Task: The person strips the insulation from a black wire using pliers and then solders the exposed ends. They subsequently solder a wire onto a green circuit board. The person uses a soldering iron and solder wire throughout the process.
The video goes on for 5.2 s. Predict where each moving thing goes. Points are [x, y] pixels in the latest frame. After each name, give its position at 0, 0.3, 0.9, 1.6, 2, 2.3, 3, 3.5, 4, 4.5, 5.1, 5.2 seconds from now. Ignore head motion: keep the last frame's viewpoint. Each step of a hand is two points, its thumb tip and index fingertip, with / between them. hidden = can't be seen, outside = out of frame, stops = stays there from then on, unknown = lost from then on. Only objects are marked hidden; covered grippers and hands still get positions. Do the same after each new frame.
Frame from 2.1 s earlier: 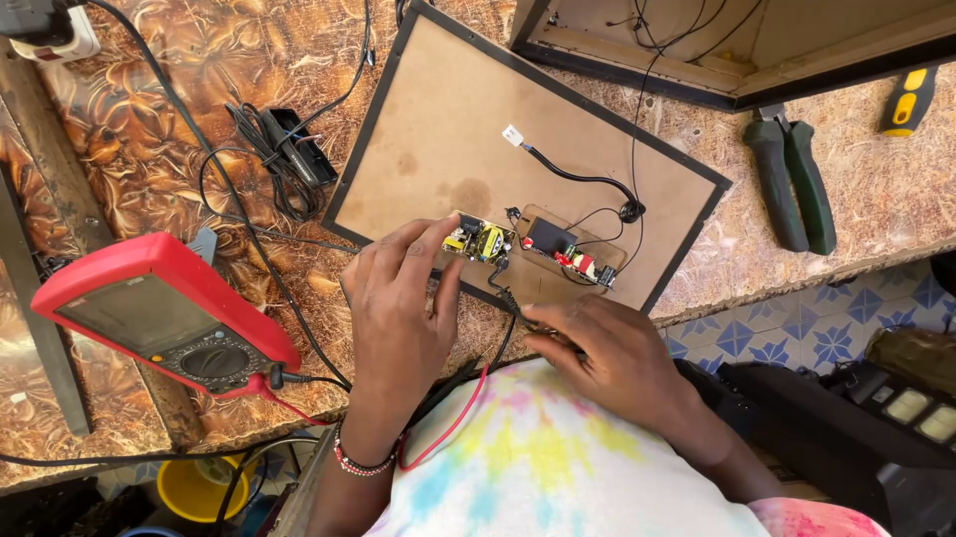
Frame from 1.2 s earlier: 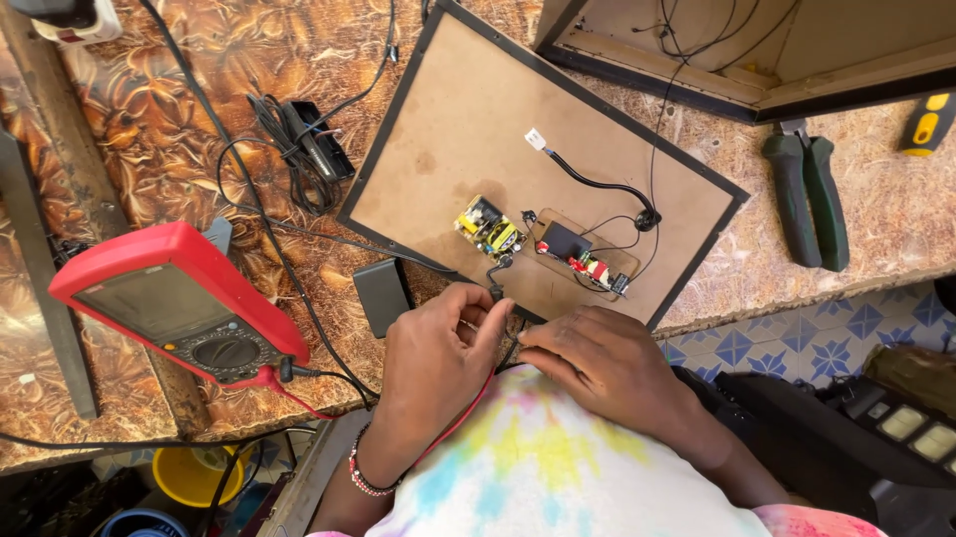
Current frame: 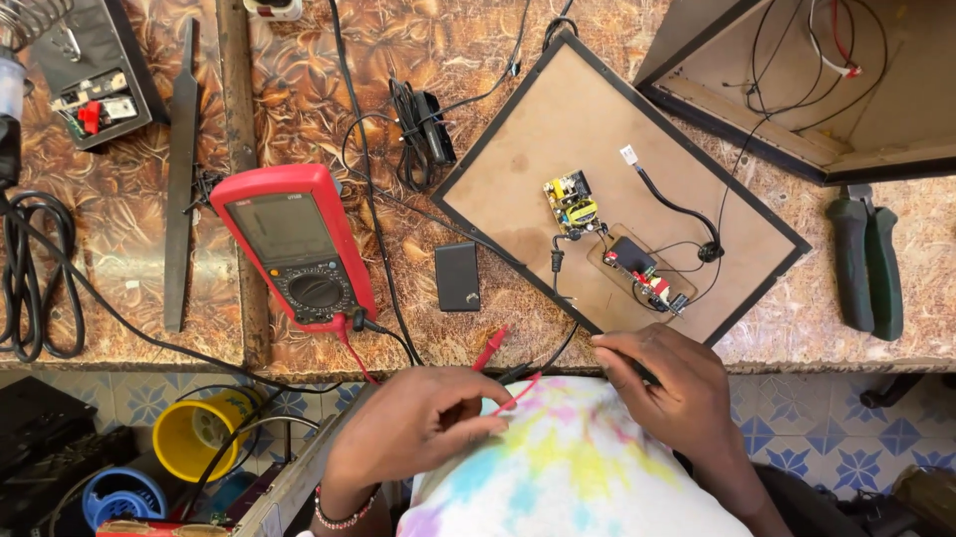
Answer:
green-handled cutting pliers: [863, 257] [863, 257] [862, 251] [821, 352] [631, 249] [624, 242] [662, 301] [652, 314] [628, 345] [624, 338] [602, 337] [598, 337]
short black wire: [433, 219] [433, 219] [326, 222] [451, 172] [600, 112] [598, 103] [731, 218] [753, 205] [700, 247] [697, 239] [690, 258] [683, 258]
red multimeter probe: [490, 349] [476, 377] stops
left hand: [507, 428]/[511, 408] [498, 289]/[499, 264] [330, 213]/[324, 170] [396, 313]/[454, 306] [628, 248]/[697, 188] [635, 243]/[722, 158] [640, 261]/[662, 230] [634, 271]/[652, 254] [596, 301]/[607, 286] [589, 289]/[606, 276] [607, 306]/[600, 284] [604, 307]/[599, 285]
right hand: [601, 356]/[598, 345] [605, 351]/[603, 343] [838, 281]/[909, 249] [760, 381]/[737, 343] [622, 295]/[633, 235] [617, 292]/[637, 265] [643, 332]/[633, 311] [626, 352]/[620, 298] [610, 363]/[627, 383] [604, 350]/[649, 384] [596, 355]/[602, 343] [590, 356]/[603, 352]

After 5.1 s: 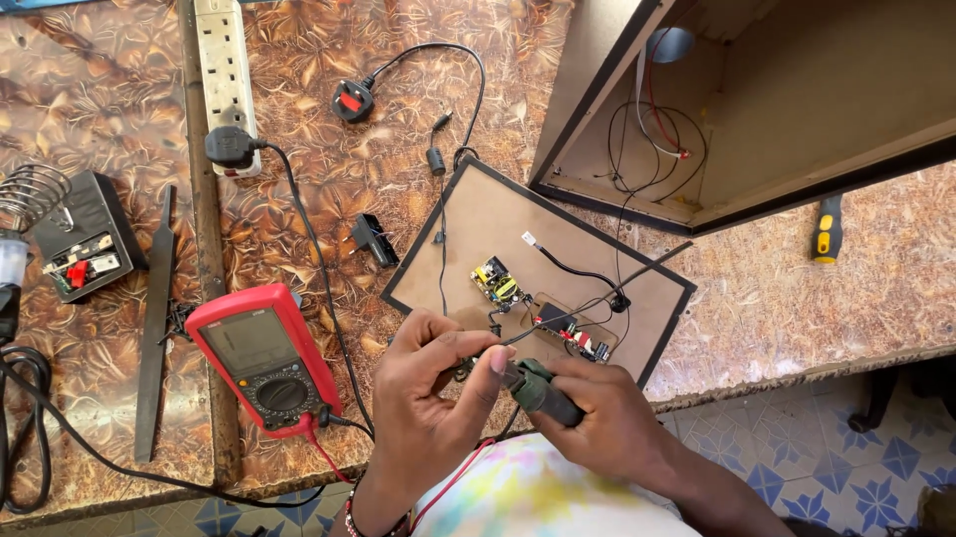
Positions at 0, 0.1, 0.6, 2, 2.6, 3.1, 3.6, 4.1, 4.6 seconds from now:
green-handled cutting pliers: [538, 391] [533, 394] [542, 400] [521, 393] [506, 394] [517, 392] [545, 378] [706, 302] [668, 267]
short black wire: [575, 310] [570, 312] [581, 316] [534, 280] [538, 281] [536, 280] [359, 320] [408, 281] [537, 381]
left hand: [500, 354]/[500, 340] [498, 355]/[499, 341] [501, 359]/[505, 346] [470, 345]/[498, 358] [470, 342]/[501, 356] [470, 344]/[501, 358] [338, 262]/[344, 306] [398, 338]/[408, 332] [482, 397]/[500, 383]
right hand: [532, 407]/[537, 396] [527, 408]/[538, 403] [534, 410]/[548, 414] [543, 400]/[558, 395] [525, 407]/[534, 386] [542, 401]/[552, 391] [562, 392]/[563, 360] [705, 336]/[714, 362] [661, 363]/[660, 314]

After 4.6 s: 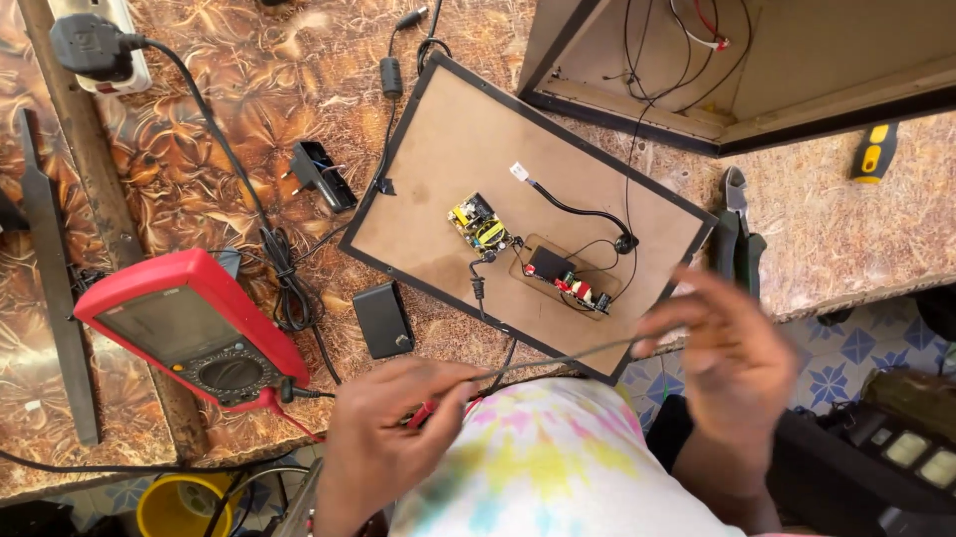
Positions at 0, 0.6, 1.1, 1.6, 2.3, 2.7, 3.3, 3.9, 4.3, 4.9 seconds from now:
green-handled cutting pliers: [733, 242] [733, 242] [733, 242] [739, 241] [921, 286] [609, 329] [617, 346] [623, 350] [628, 356] [636, 361]
short black wire: [530, 364] [518, 383] [523, 386] [482, 352] [512, 356] [524, 339] [526, 350] [515, 359] [523, 362] [531, 370]
left hand: [464, 388]/[485, 370] [530, 396]/[539, 377] [552, 387]/[550, 365] [455, 352]/[507, 346] [518, 353]/[540, 324] [530, 350]/[535, 334] [520, 352]/[523, 345] [534, 358]/[530, 348] [528, 366]/[532, 361] [536, 377]/[537, 373]
right hand: [681, 337]/[685, 277] [554, 389]/[550, 363] [567, 384]/[567, 373] [714, 274]/[745, 251] [864, 263]/[831, 277] [620, 342]/[629, 326] [652, 334]/[634, 334] [647, 348]/[674, 347] [653, 342]/[692, 353] [659, 337]/[695, 352]

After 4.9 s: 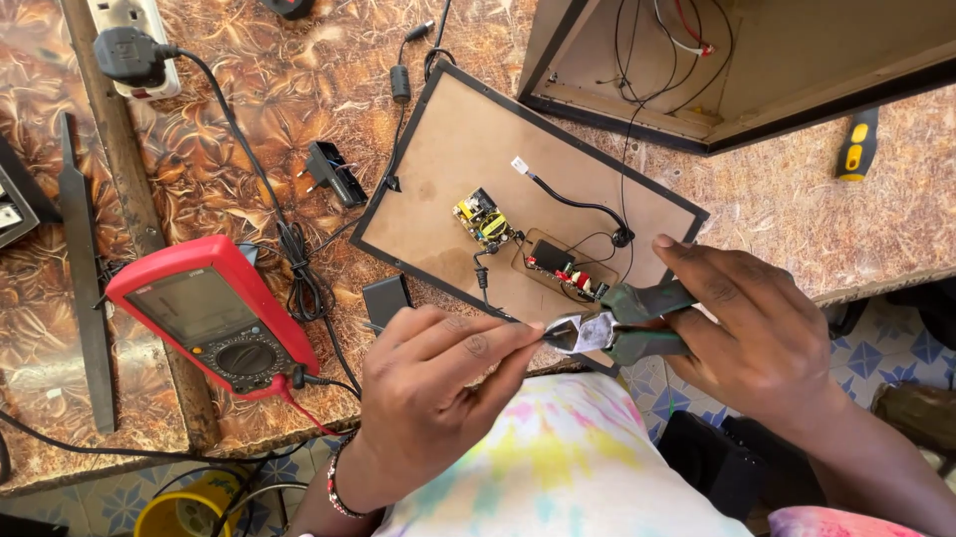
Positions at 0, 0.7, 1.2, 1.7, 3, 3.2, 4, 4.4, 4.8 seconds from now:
green-handled cutting pliers: [627, 325] [629, 337] [670, 314] [601, 414] [637, 339] [623, 337] [554, 358] stops
short black wire: [530, 334] [534, 357] [507, 348] [506, 369] [500, 370] [516, 362] [443, 357] [474, 374] [514, 364]
left hand: [535, 341]/[536, 335] [542, 363]/[538, 350] [548, 347]/[553, 320] [569, 359]/[564, 345] [544, 381]/[544, 357] [535, 358]/[530, 340] [445, 368]/[480, 390] [459, 393]/[481, 395] [498, 358]/[500, 392]
right hand: [650, 308]/[686, 324] [673, 315]/[697, 327] [578, 361]/[583, 324] [598, 370]/[610, 351] [574, 353]/[573, 350] [571, 354]/[566, 353] [566, 347]/[551, 330] [562, 347]/[569, 350] [529, 361]/[552, 372]

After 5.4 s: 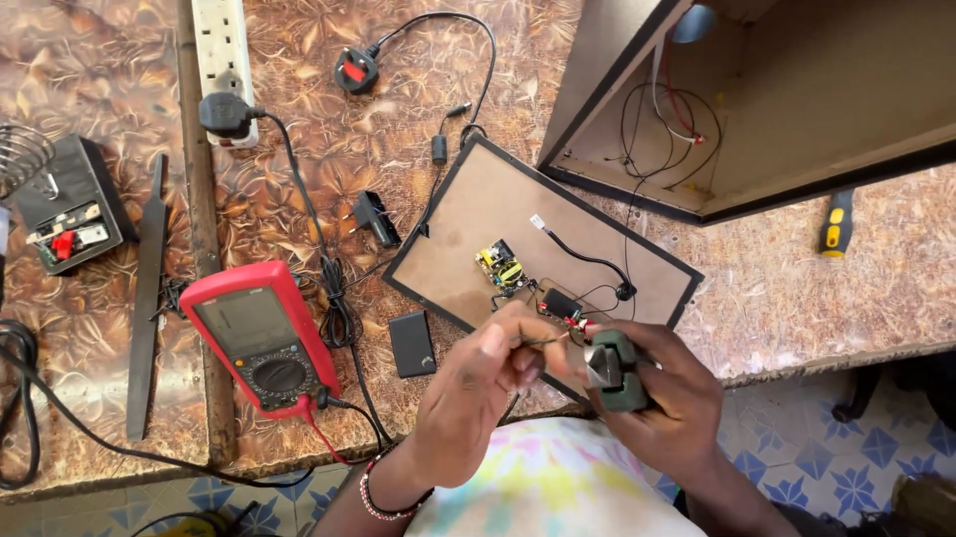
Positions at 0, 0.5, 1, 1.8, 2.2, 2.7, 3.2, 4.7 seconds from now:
green-handled cutting pliers: [612, 368] [593, 354] [600, 367] [618, 339] [594, 333] [637, 315] [573, 356] [584, 369]
short black wire: [535, 342] [537, 382] [533, 374] [539, 370] [496, 349] [498, 321] [413, 316] [463, 337]
left hand: [493, 327]/[562, 365] [517, 360]/[529, 406] [526, 374]/[498, 410] [510, 331]/[515, 388] [451, 318]/[469, 330] [557, 351]/[557, 357] [494, 332]/[496, 323] [515, 359]/[519, 344]
right hand: [589, 370]/[603, 369] [586, 365]/[592, 355] [602, 380]/[623, 374] [587, 363]/[569, 361] [555, 389]/[553, 366] [593, 360]/[591, 355] [579, 368]/[571, 351] [608, 370]/[609, 364]

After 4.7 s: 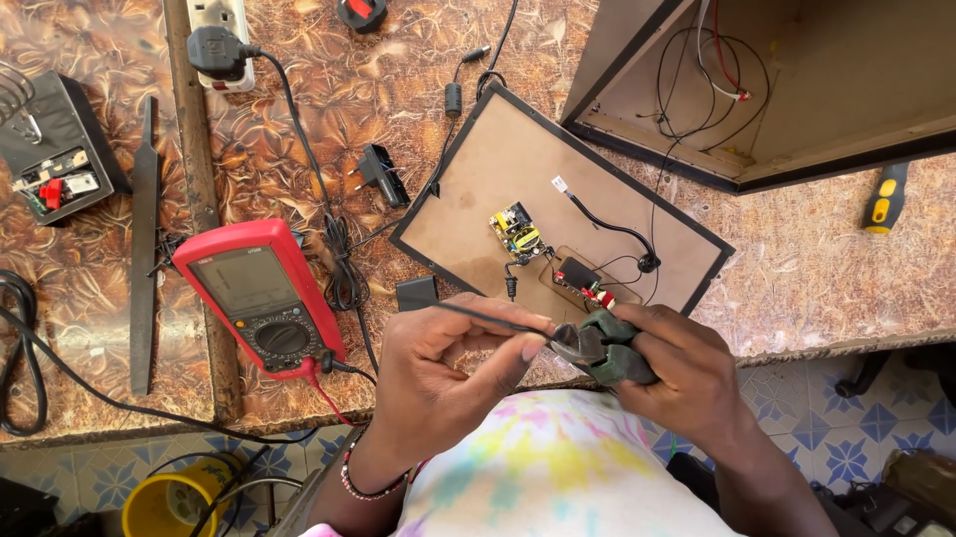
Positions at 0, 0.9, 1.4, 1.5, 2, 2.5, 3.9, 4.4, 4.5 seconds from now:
green-handled cutting pliers: [602, 348] [602, 348] [662, 351] [653, 342] [642, 365] [645, 357] [647, 325] [605, 335] [602, 339]
short black wire: [478, 315] [462, 338] [503, 277] [526, 274] [562, 297] [565, 294] [519, 323] [545, 332] [542, 335]
left hand: [535, 342]/[539, 324] [538, 343]/[536, 326] [573, 340]/[559, 351] [570, 339]/[580, 316] [572, 337]/[572, 314] [574, 338]/[578, 321] [533, 333]/[521, 313] [547, 348]/[546, 325] [547, 345]/[548, 331]
right hand: [627, 350]/[629, 344] [634, 347]/[629, 348] [589, 373]/[596, 337] [589, 355]/[590, 340] [585, 364]/[589, 333] [598, 358]/[588, 333] [598, 353]/[612, 345] [599, 337]/[594, 333] [588, 347]/[612, 347]

